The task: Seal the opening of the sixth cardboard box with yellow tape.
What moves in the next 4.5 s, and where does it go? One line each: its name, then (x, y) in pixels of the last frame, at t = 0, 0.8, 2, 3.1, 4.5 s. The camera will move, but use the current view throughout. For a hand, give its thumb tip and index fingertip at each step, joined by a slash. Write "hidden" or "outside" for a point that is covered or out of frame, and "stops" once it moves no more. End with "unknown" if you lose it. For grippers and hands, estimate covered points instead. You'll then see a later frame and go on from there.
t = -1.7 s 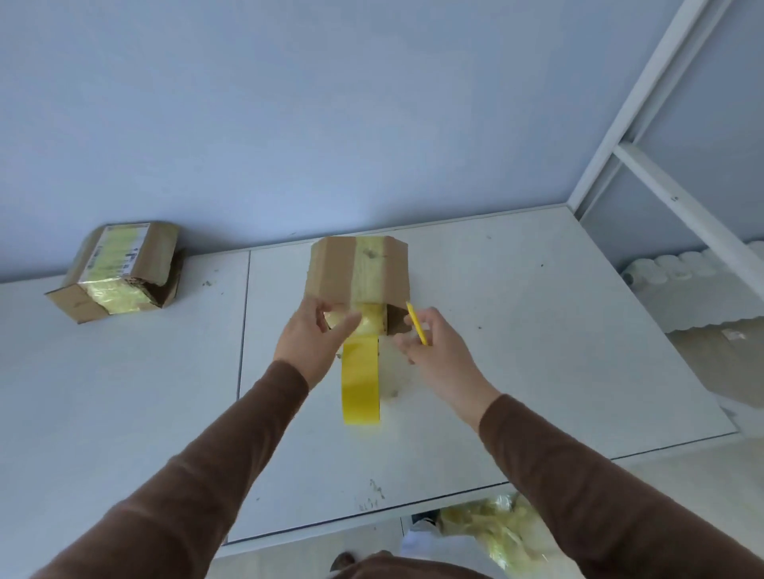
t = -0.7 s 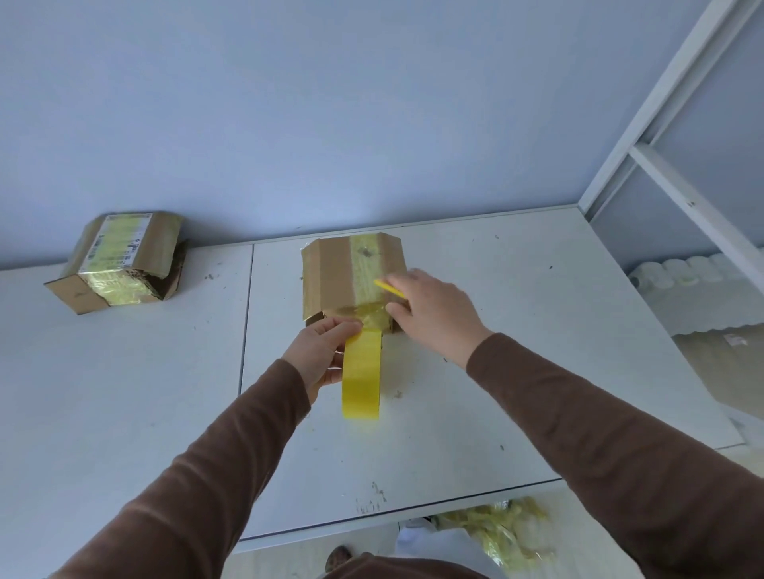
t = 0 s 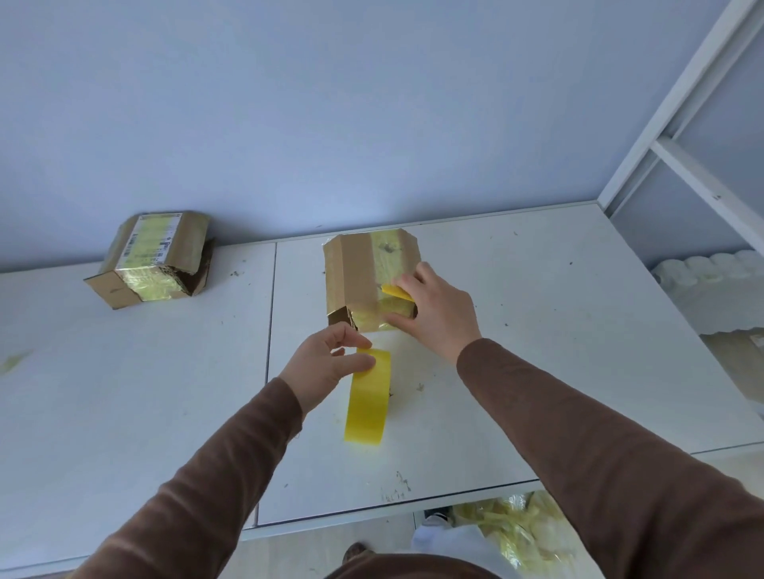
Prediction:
small cardboard box with yellow tape: (370, 278) (387, 288) (379, 283) (339, 290) (347, 296)
yellow tape roll: (368, 396) (394, 389) (382, 362) (352, 227) (378, 387)
yellow utility knife: (400, 294) (422, 391) (399, 343) (390, 231) (402, 380)
left hand: (375, 362)/(368, 352) (385, 236)/(382, 240) (378, 233)/(385, 233) (343, 287)/(344, 240) (331, 269)/(352, 241)
right hand: (387, 311)/(402, 288) (390, 351)/(403, 304) (381, 322)/(376, 316) (361, 213)/(365, 184) (382, 343)/(383, 370)

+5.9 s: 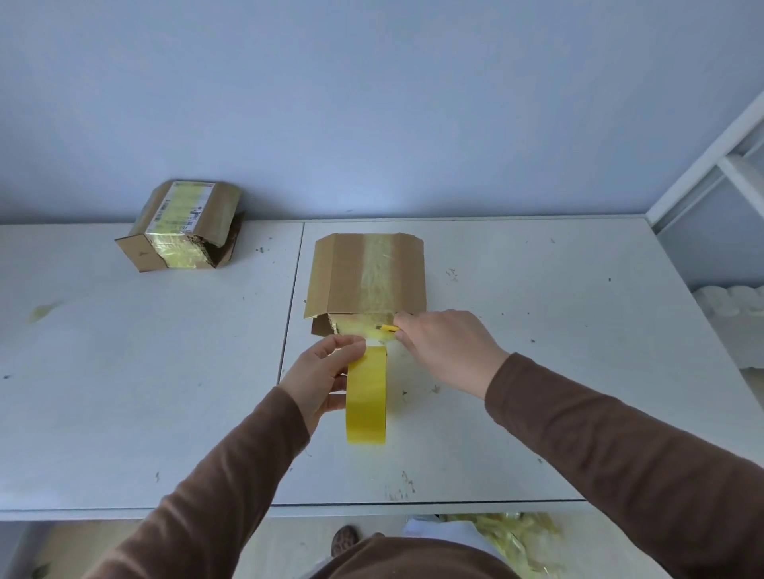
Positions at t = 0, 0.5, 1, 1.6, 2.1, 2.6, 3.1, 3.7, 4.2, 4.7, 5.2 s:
small cardboard box with yellow tape: (366, 284) (361, 282) (366, 285) (366, 285) (366, 285) (361, 284) (364, 280) (389, 313) (388, 310) (391, 292) (385, 310)
yellow tape roll: (366, 394) (362, 391) (307, 396) (221, 354) (193, 360) (197, 365) stops
yellow utility knife: (393, 328) (396, 315) (338, 311) (267, 348) (247, 366) stops
left hand: (364, 346)/(370, 346) (366, 342)/(373, 341) (317, 356)/(327, 343) (228, 356)/(193, 317) (236, 365)/(215, 323) (368, 311)/(363, 271) (387, 331)/(371, 275) (378, 288)/(374, 249) (352, 283)/(364, 294) (354, 268)/(357, 240) (380, 295)/(353, 265)
right hand: (397, 325)/(412, 334) (414, 321)/(387, 300) (335, 312)/(335, 348) (258, 352)/(257, 359) (253, 364)/(256, 365) (379, 304)/(378, 289) (392, 312)/(386, 291) (400, 288)/(408, 250) (428, 286)/(440, 274) (432, 273)/(416, 273) (400, 289)/(417, 267)

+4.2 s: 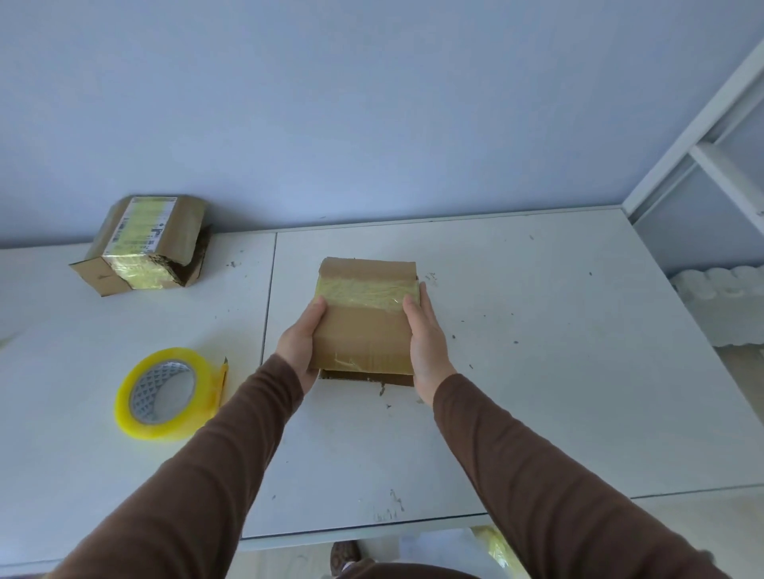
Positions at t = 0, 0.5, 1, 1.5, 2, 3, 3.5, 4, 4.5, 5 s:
small cardboard box with yellow tape: (366, 321) (367, 305) (363, 323) (365, 321) (376, 323) (372, 328) stops
yellow tape roll: (166, 393) (166, 393) (166, 393) (166, 393) (166, 393) (166, 393) (166, 386) (184, 396) (225, 424) (222, 425)
yellow utility knife: (221, 388) (221, 388) (221, 388) (221, 388) (221, 388) (221, 388) (221, 388) (232, 383) (214, 361) (236, 320)
left hand: (326, 296)/(340, 306) (326, 283)/(328, 252) (356, 308)/(327, 277) (353, 299)/(329, 279) (353, 308)/(331, 288) (348, 316)/(329, 288) (199, 419)/(197, 359) (211, 392)/(198, 342) (211, 389)/(225, 369) (215, 385)/(213, 385)
right hand: (406, 295)/(419, 281) (407, 284)/(392, 283) (375, 301)/(394, 275) (372, 288)/(393, 275) (392, 281)/(396, 277) (400, 293)/(416, 258) (236, 422)/(239, 401) (211, 375)/(224, 388) (203, 374)/(222, 356) (203, 354)/(241, 351)

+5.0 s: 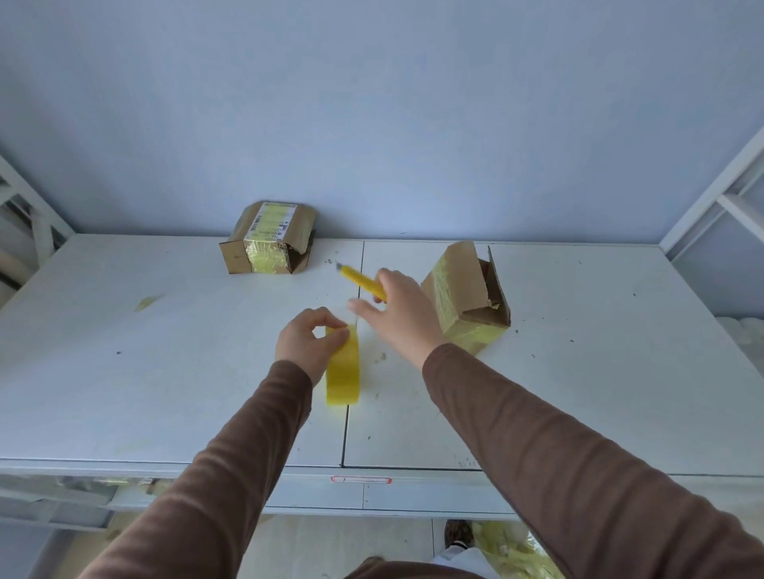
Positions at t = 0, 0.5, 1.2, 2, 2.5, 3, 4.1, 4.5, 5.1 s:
small cardboard box with yellow tape: (467, 300) (467, 300) (453, 308) (442, 311) (442, 312) (419, 300) (431, 257) (419, 267) (427, 295)
yellow tape roll: (343, 365) (413, 357) (513, 355) (467, 379) (463, 378) (476, 292) (458, 295) (461, 280) (445, 250)
yellow utility knife: (364, 283) (443, 351) (542, 330) (479, 350) (476, 351) (509, 276) (485, 271) (491, 256) (477, 246)
left hand: (342, 332)/(343, 329) (409, 296)/(402, 307) (486, 239)/(478, 253) (449, 253)/(447, 260) (436, 260)/(452, 264) (422, 262)/(425, 273) (442, 277)/(414, 226) (436, 264)/(412, 260) (417, 255)/(422, 254)
right hand: (351, 297)/(376, 299) (419, 321)/(426, 287) (519, 304)/(515, 299) (467, 331)/(492, 317) (464, 334)/(493, 320) (483, 250)/(496, 227) (467, 266)/(454, 267) (472, 247)/(466, 239) (460, 232)/(448, 243)

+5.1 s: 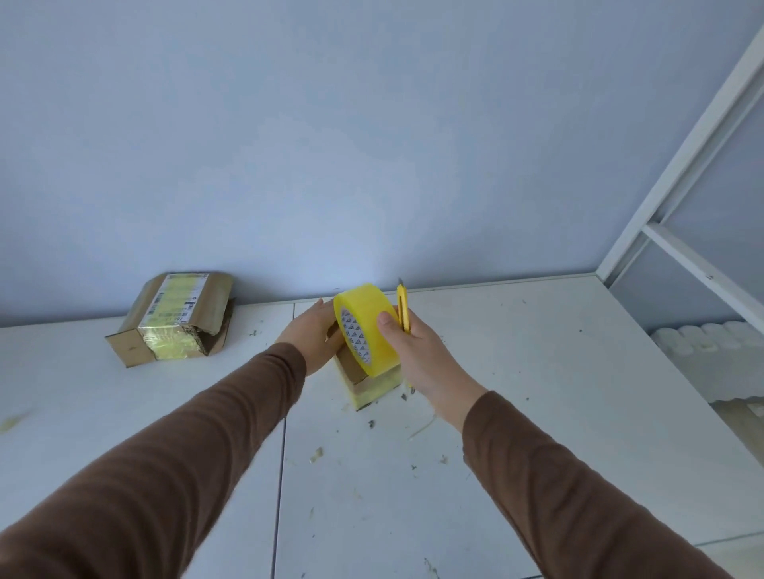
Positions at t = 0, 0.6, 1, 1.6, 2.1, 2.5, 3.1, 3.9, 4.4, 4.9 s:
small cardboard box with yellow tape: (362, 370) (366, 348) (363, 343) (371, 341) stops
yellow tape roll: (368, 331) (405, 425) (389, 431) (376, 435) (376, 458) (379, 454) (376, 453) (295, 480) (223, 462) (187, 474)
yellow utility knife: (405, 320) (434, 423) (417, 445) (396, 453) (399, 454) (449, 388) (412, 386) (315, 383) (259, 446) (251, 459)
left hand: (345, 327)/(351, 324) (363, 384)/(384, 325) (378, 341)/(381, 322) (416, 333)/(390, 301) (419, 336)/(398, 298) (367, 398)/(354, 408) (365, 402)/(371, 406) (304, 431)/(316, 420) (228, 458)/(188, 395) (238, 482)/(215, 415)
right hand: (381, 311)/(370, 321) (400, 396)/(391, 415) (390, 417)/(380, 418) (368, 418)/(360, 414) (375, 422)/(360, 435) (425, 397)/(439, 399) (419, 378)/(424, 380) (313, 392)/(307, 376) (255, 439)/(252, 442) (261, 458)/(263, 454)

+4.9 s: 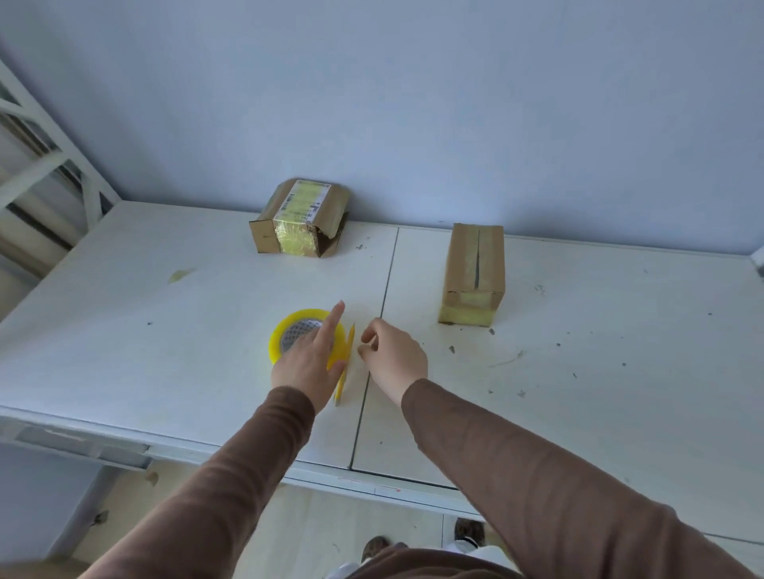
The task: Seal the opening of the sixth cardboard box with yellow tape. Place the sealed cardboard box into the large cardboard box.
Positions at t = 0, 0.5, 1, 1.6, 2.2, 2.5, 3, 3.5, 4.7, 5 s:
small cardboard box with yellow tape: (473, 275) (477, 274) (471, 277) (484, 312) (479, 308) (463, 306) (467, 305) (396, 274) outside outside
left hand: (342, 359)/(334, 299) (476, 288)/(478, 255) (466, 302)/(473, 264) (483, 289)/(474, 260) (453, 283)/(464, 286) (428, 293)/(428, 275) (480, 303)/(447, 295) (404, 297)/(383, 277) outside outside
right hand: (364, 345)/(365, 342) (490, 285)/(488, 266) (481, 299)/(481, 277) (510, 286)/(502, 262) (519, 279)/(510, 279) (491, 316)/(478, 318) (492, 294)/(486, 287) (428, 281)/(427, 255) outside outside

